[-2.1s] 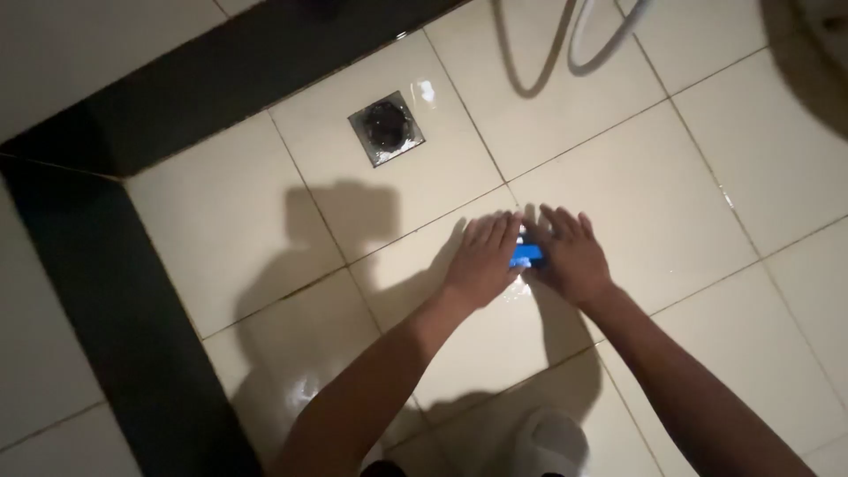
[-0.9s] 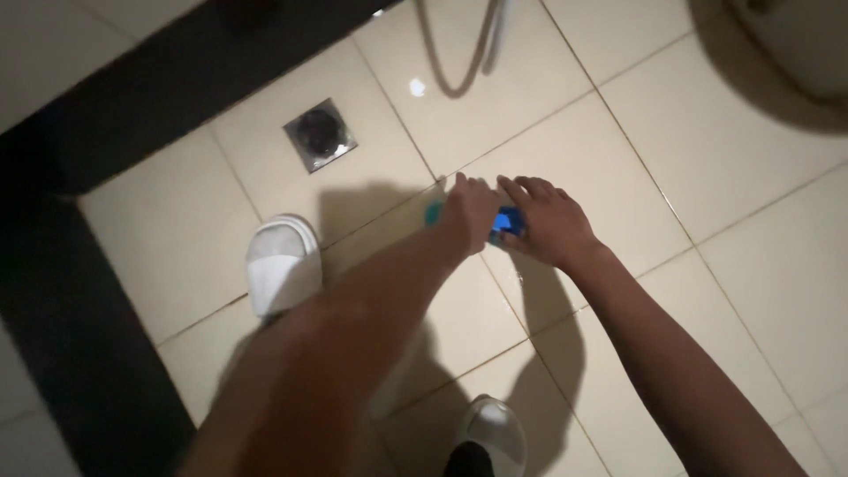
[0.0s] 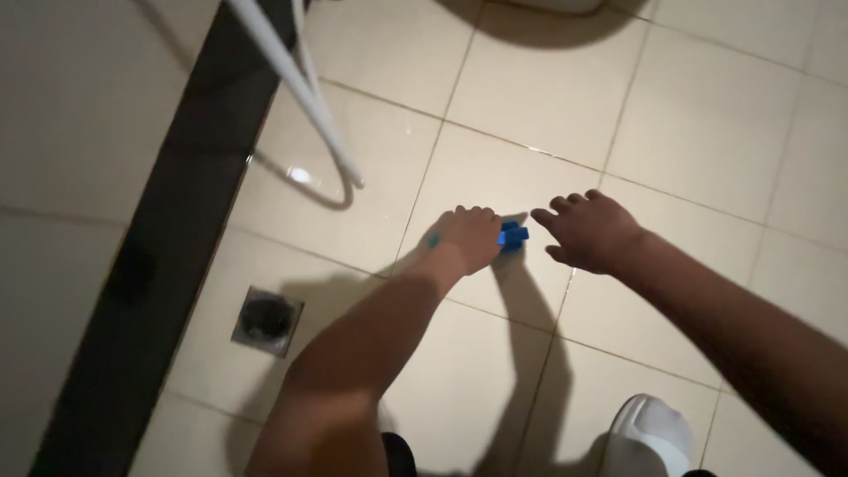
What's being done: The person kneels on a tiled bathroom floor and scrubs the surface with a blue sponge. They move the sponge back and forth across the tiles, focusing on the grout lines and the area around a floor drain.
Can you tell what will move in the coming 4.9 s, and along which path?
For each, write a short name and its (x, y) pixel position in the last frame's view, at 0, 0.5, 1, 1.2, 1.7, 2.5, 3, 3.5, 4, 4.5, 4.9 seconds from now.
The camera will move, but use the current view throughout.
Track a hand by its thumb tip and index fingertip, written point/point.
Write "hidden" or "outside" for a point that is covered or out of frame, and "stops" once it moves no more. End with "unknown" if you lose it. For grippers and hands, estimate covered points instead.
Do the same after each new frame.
blue scrub brush: (480, 238) (500, 237) (497, 245) (497, 251) (499, 253) (496, 265) (513, 259) (522, 252) (531, 257) (516, 244) (491, 235)
left hand: (492, 242)/(491, 228) (506, 247)/(514, 223) (506, 249)/(515, 221) (511, 252)/(515, 226) (509, 261)/(516, 235) (501, 273)/(508, 236) (520, 257)/(521, 236) (527, 250)/(531, 229) (535, 253)/(540, 227) (521, 243)/(525, 215) (491, 232)/(494, 204)
right hand: (555, 253)/(540, 214) (528, 260)/(529, 213) (526, 244)/(525, 236) (523, 244)/(527, 226) (516, 264)/(528, 235) (512, 248)/(512, 240) (527, 263)/(530, 235) (542, 258)/(541, 236) (551, 258)/(553, 232) (538, 245)/(540, 219) (508, 234)/(511, 208)

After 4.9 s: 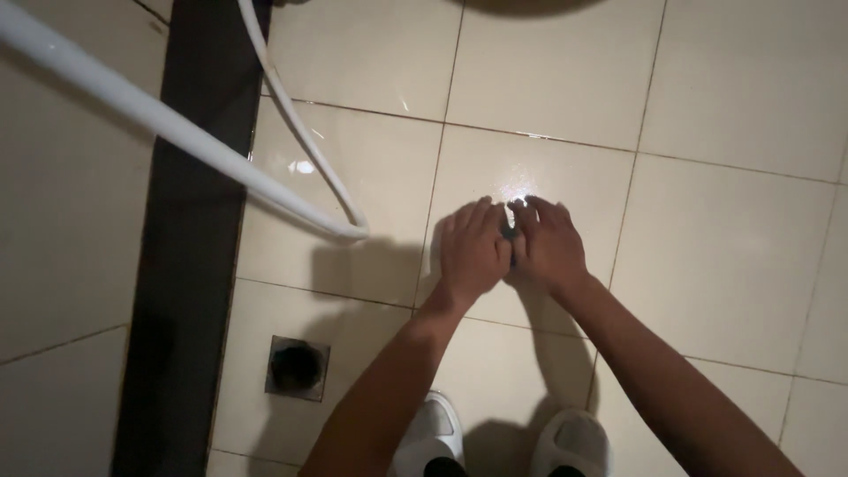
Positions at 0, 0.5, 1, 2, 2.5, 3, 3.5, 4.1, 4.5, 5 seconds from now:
blue scrub brush: (501, 238) (503, 245) (529, 264) (537, 268) (536, 258) (535, 259) (536, 268) (536, 248) (541, 245) (544, 238)
left hand: (500, 236)/(499, 205) (497, 238)/(500, 215) (528, 259)/(529, 233) (539, 272)/(545, 242) (545, 258)/(550, 221) (543, 260)/(544, 225) (537, 263)/(540, 230) (540, 249)/(544, 200) (546, 248)/(555, 204) (552, 239)/(551, 190)
right hand: (520, 234)/(518, 204) (519, 245)/(515, 216) (545, 264)/(543, 236) (556, 271)/(553, 247) (557, 261)/(554, 227) (552, 263)/(551, 222) (553, 265)/(551, 229) (553, 247)/(554, 212) (553, 252)/(554, 221) (556, 242)/(553, 204)

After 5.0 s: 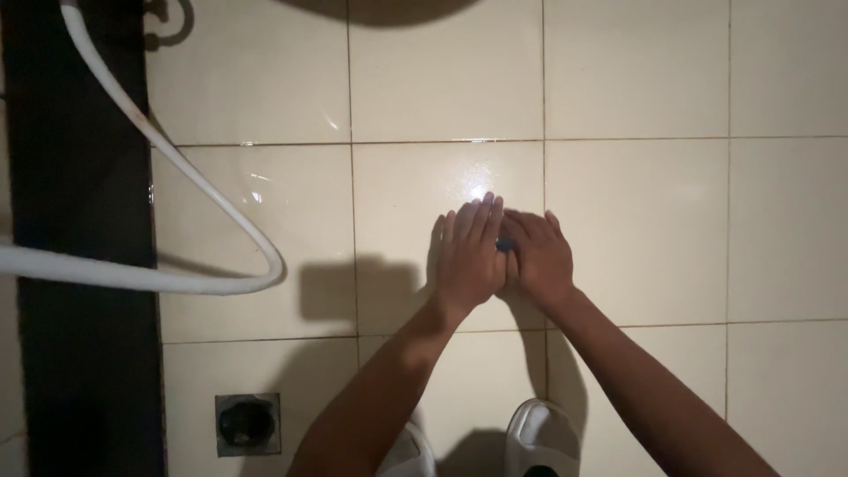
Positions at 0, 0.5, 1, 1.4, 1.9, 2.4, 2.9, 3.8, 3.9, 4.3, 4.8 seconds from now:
blue scrub brush: (497, 249) (497, 246) (495, 246) (493, 257) (492, 256) (495, 278) (455, 302) (494, 280) (498, 294) (502, 251) (514, 248)
left hand: (505, 248)/(496, 200) (503, 245)/(492, 195) (500, 246)/(495, 196) (497, 260)/(492, 211) (496, 259)/(489, 210) (501, 281)/(491, 234) (456, 306)/(443, 260) (498, 284)/(492, 237) (502, 302)/(497, 256) (505, 250)/(502, 207) (519, 254)/(513, 206)
right hand: (509, 251)/(500, 213) (512, 249)/(507, 202) (512, 247)/(508, 197) (507, 255)/(504, 209) (506, 257)/(501, 211) (509, 282)/(502, 234) (466, 306)/(453, 263) (511, 282)/(503, 241) (513, 300)/(504, 256) (519, 251)/(513, 210) (529, 246)/(523, 211)

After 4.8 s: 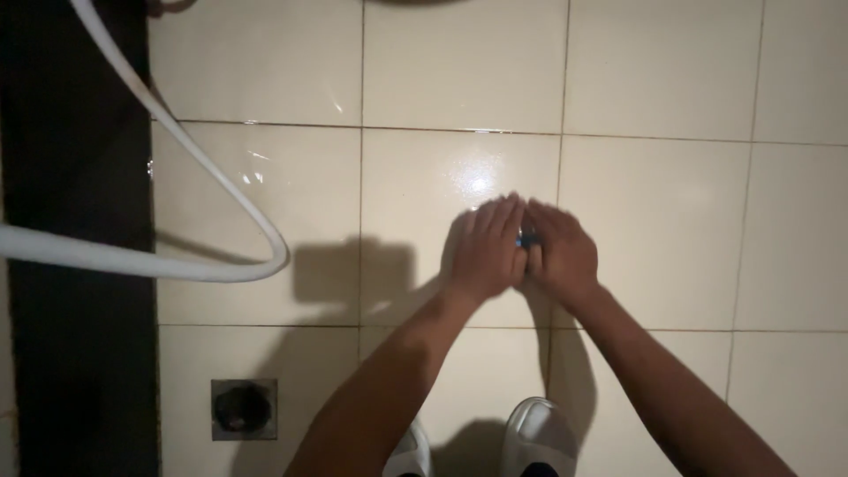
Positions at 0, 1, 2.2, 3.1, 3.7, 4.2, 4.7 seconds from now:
blue scrub brush: (518, 242) (492, 263) (428, 256) (486, 253) (536, 252) (516, 241) (440, 221)
left hand: (522, 248)/(518, 201) (497, 269)/(485, 227) (433, 259)/(423, 218) (488, 255)/(475, 217) (544, 262)/(534, 219) (522, 247)/(514, 202) (447, 220)/(431, 183)
right hand: (533, 241)/(528, 206) (503, 265)/(489, 226) (442, 257)/(432, 221) (500, 256)/(484, 216) (558, 260)/(545, 219) (537, 247)/(522, 208) (458, 222)/(438, 187)

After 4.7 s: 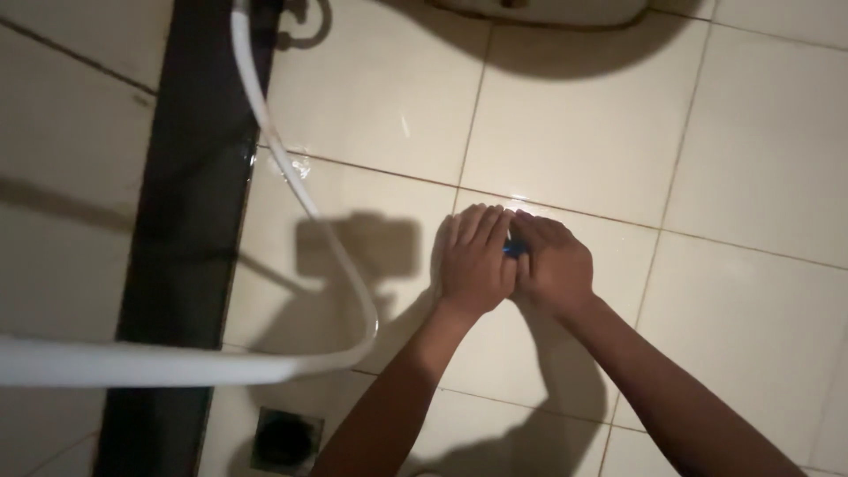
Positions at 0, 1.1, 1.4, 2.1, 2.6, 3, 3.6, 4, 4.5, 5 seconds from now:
blue scrub brush: (507, 249) (538, 301) (538, 348) (544, 317) (542, 321) (537, 349) (533, 331) (529, 353) (534, 354) (553, 359)
left hand: (515, 249)/(506, 210) (542, 309)/(540, 274) (542, 355)/(543, 316) (549, 320)/(546, 282) (541, 324)/(542, 286) (538, 352)/(543, 317) (533, 332)/(532, 298) (528, 354)/(529, 316) (534, 358)/(536, 318) (552, 363)/(555, 320)
right hand: (526, 254)/(512, 216) (554, 306)/(552, 276) (554, 359)/(548, 316) (562, 327)/(562, 283) (558, 328)/(554, 287) (553, 359)/(548, 318) (546, 343)/(542, 296) (547, 366)/(535, 328) (551, 370)/(542, 326) (560, 375)/(564, 328)

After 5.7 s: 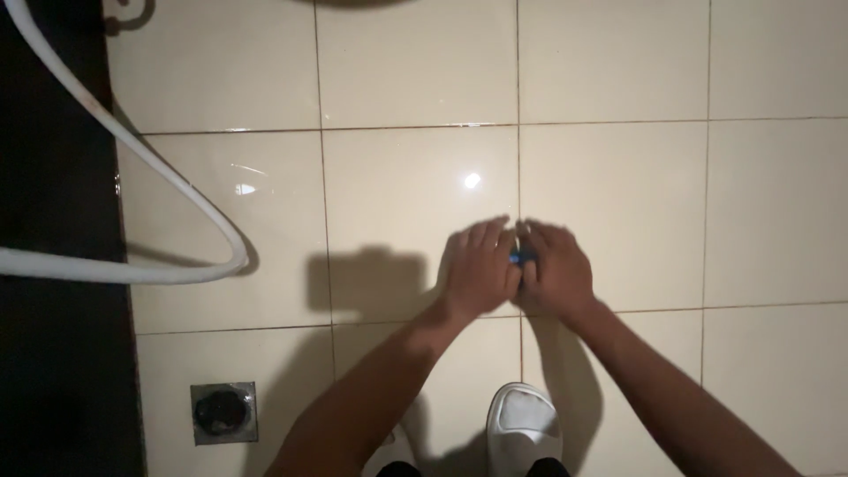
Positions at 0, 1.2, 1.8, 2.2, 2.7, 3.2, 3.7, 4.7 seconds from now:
blue scrub brush: (514, 260) (505, 256) (520, 249) (525, 255) (525, 259) (520, 259) (501, 270) (474, 278)
left hand: (516, 266)/(513, 233) (508, 263)/(503, 228) (522, 258)/(519, 223) (525, 266)/(524, 232) (525, 264)/(524, 214) (522, 260)/(523, 212) (501, 276)/(499, 228) (472, 284)/(462, 239)
right hand: (532, 265)/(523, 226) (521, 259)/(514, 224) (537, 253)/(530, 218) (544, 263)/(533, 230) (537, 264)/(535, 217) (532, 264)/(524, 219) (515, 273)/(503, 225) (481, 285)/(469, 236)

